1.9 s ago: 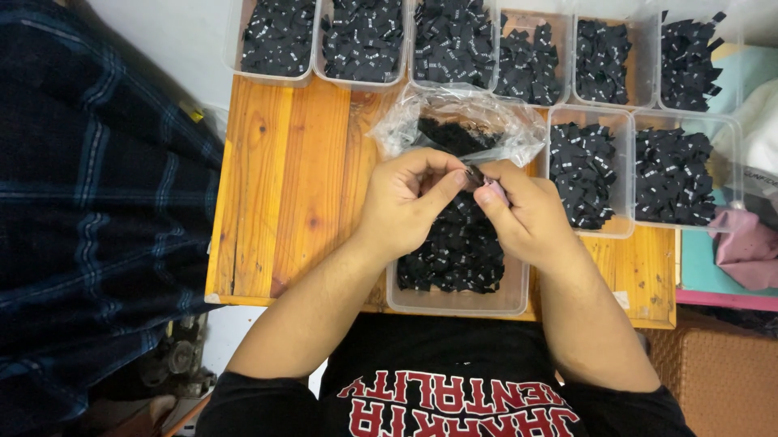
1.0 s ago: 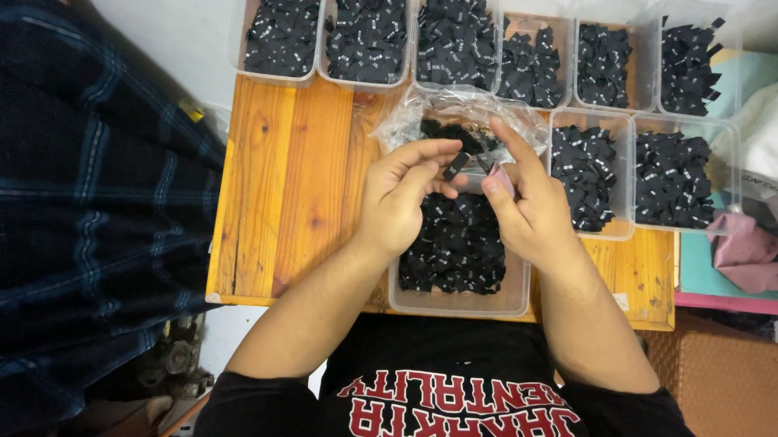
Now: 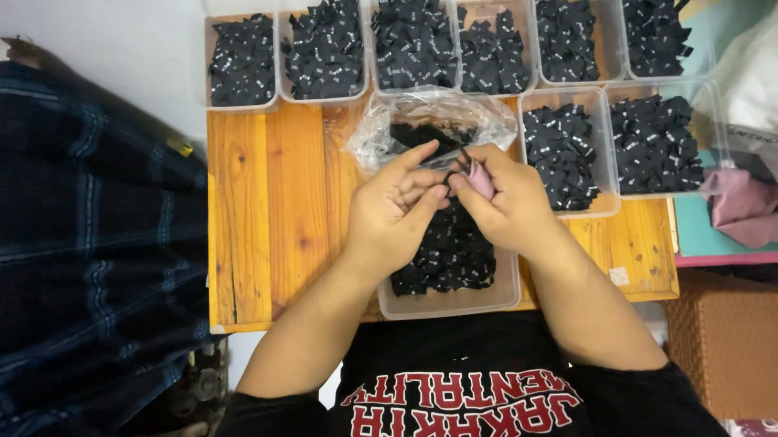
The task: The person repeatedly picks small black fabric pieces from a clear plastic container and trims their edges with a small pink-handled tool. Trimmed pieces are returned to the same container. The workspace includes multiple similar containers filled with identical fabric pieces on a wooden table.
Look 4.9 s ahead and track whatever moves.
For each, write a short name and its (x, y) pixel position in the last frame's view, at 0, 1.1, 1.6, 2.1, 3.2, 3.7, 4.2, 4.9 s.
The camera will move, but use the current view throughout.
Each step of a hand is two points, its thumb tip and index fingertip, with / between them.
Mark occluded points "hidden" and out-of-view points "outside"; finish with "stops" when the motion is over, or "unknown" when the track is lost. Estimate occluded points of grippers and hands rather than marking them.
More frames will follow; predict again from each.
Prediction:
pink-handled thread snips: (478, 176) (543, 145) (701, 51) (698, 49) (515, 185) (515, 177) (517, 172) (518, 143)
small black fabric label: hidden hidden hidden hidden (469, 200) (469, 194) (469, 190) (465, 158)
left hand: (438, 190)/(433, 143) (466, 233)/(469, 228) (474, 230)/(481, 215) (475, 211)/(474, 220) (469, 208)/(467, 192) (464, 200)/(468, 183) (460, 193)/(465, 188) (448, 188)/(439, 135)
right hand: (455, 177)/(458, 165) (511, 143)/(525, 131) (676, 62)/(677, 70) (669, 51)/(655, 45) (477, 195)/(477, 195) (479, 190)/(478, 187) (480, 183)/(478, 182) (475, 153)/(477, 151)

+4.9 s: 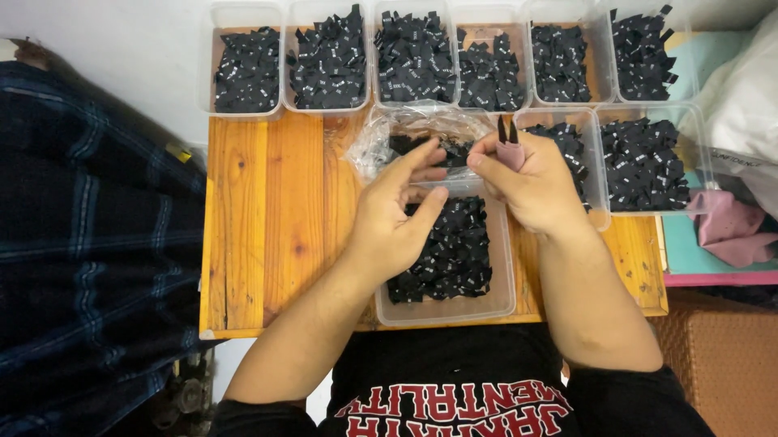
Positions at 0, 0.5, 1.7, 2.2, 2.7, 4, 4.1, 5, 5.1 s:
pink-handled thread snips: (511, 152) (506, 154) (492, 166) (485, 174) (484, 177) (459, 183) (458, 188) stops
small black fabric label: (459, 165) (445, 170) (447, 174) (440, 173) (438, 176) (432, 177) (433, 181) (436, 188) (436, 188)
left hand: (442, 191)/(435, 140) (430, 175)/(433, 168) (433, 175)/(438, 177) (433, 178)/(425, 156) (411, 165)/(406, 145) (418, 171)/(423, 162) (418, 173)/(423, 163) (424, 181)/(428, 171) (423, 180)/(428, 170)
right hand: (469, 160)/(471, 158) (470, 159)/(463, 154) (461, 165)/(457, 166) (454, 178)/(454, 173) (447, 182)/(450, 177) (449, 183)/(438, 176) (444, 191)/(436, 177) (447, 198)/(442, 182) (450, 198)/(446, 184)

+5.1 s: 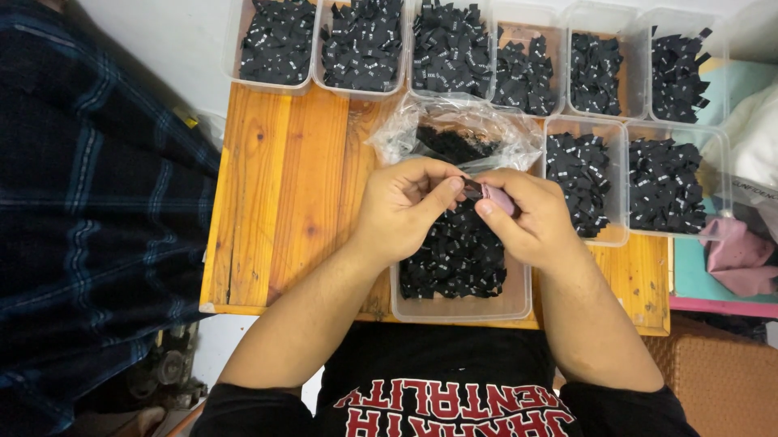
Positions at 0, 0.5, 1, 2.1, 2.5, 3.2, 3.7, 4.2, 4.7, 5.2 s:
right hand: (480, 201)/(476, 185) (480, 194)/(473, 187) (485, 184)/(477, 180) (481, 187)/(477, 182) (480, 188)/(475, 182) (483, 187)/(476, 182) (485, 184)/(478, 183) (481, 188)/(478, 183) stops

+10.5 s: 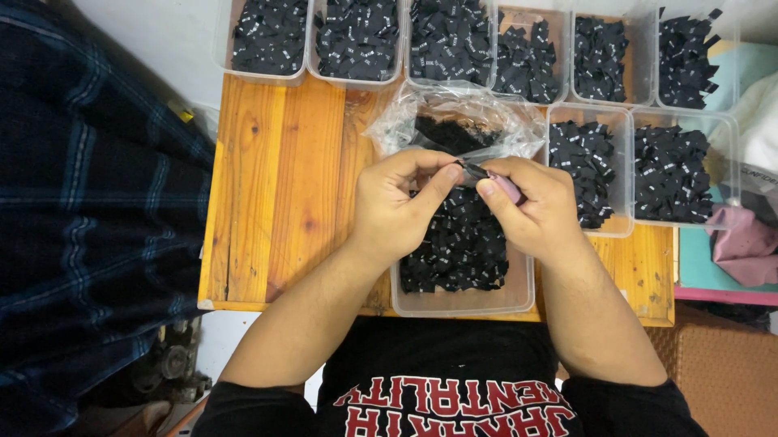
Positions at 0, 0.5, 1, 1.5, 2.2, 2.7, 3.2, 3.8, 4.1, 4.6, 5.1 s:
small black fabric label: (464, 169) (470, 174) (474, 178) (476, 180) (473, 182) (471, 179) (470, 176) (467, 177) (474, 181) (472, 178) (479, 183)
left hand: (462, 165)/(463, 157) (464, 170)/(465, 160) (470, 179)/(471, 171) (469, 180)/(471, 177) (470, 183)/(471, 183) (464, 179)/(468, 173) (464, 172)/(466, 161) (460, 172)/(461, 156) (463, 177)/(467, 165) (449, 160)/(462, 150) (471, 184)/(474, 171)

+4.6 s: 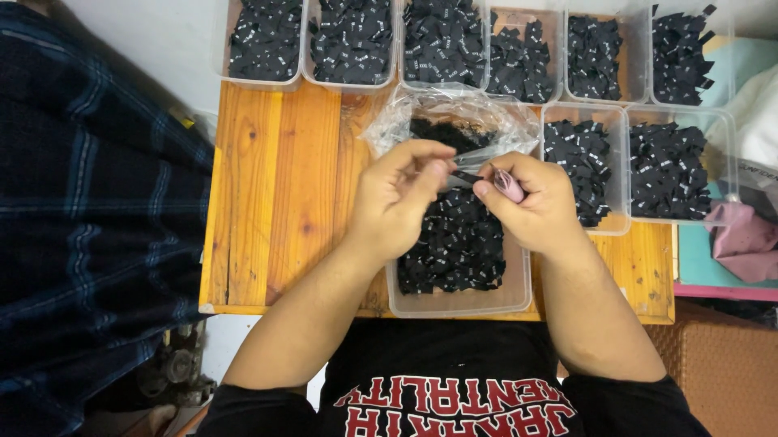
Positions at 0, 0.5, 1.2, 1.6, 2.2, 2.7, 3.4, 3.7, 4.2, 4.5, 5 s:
pink-handled thread snips: (506, 185) (505, 184) (505, 183) (508, 181) (512, 182) (517, 181) (490, 178) stops
left hand: (441, 160)/(454, 150) (463, 184)/(466, 171) (466, 183)/(468, 173) (463, 180)/(469, 171) (467, 184)/(470, 173) (470, 189)/(473, 179) (454, 167)/(456, 154) (454, 167)/(454, 155) (456, 171)/(457, 157) stops
right hand: (478, 183)/(482, 182) (478, 180)/(479, 178) (479, 178)/(479, 178) (481, 176)/(480, 177) (477, 181)/(482, 178) (481, 177)/(483, 178) (482, 175)/(465, 169) (474, 175)/(467, 171) (478, 174)/(471, 170) stops

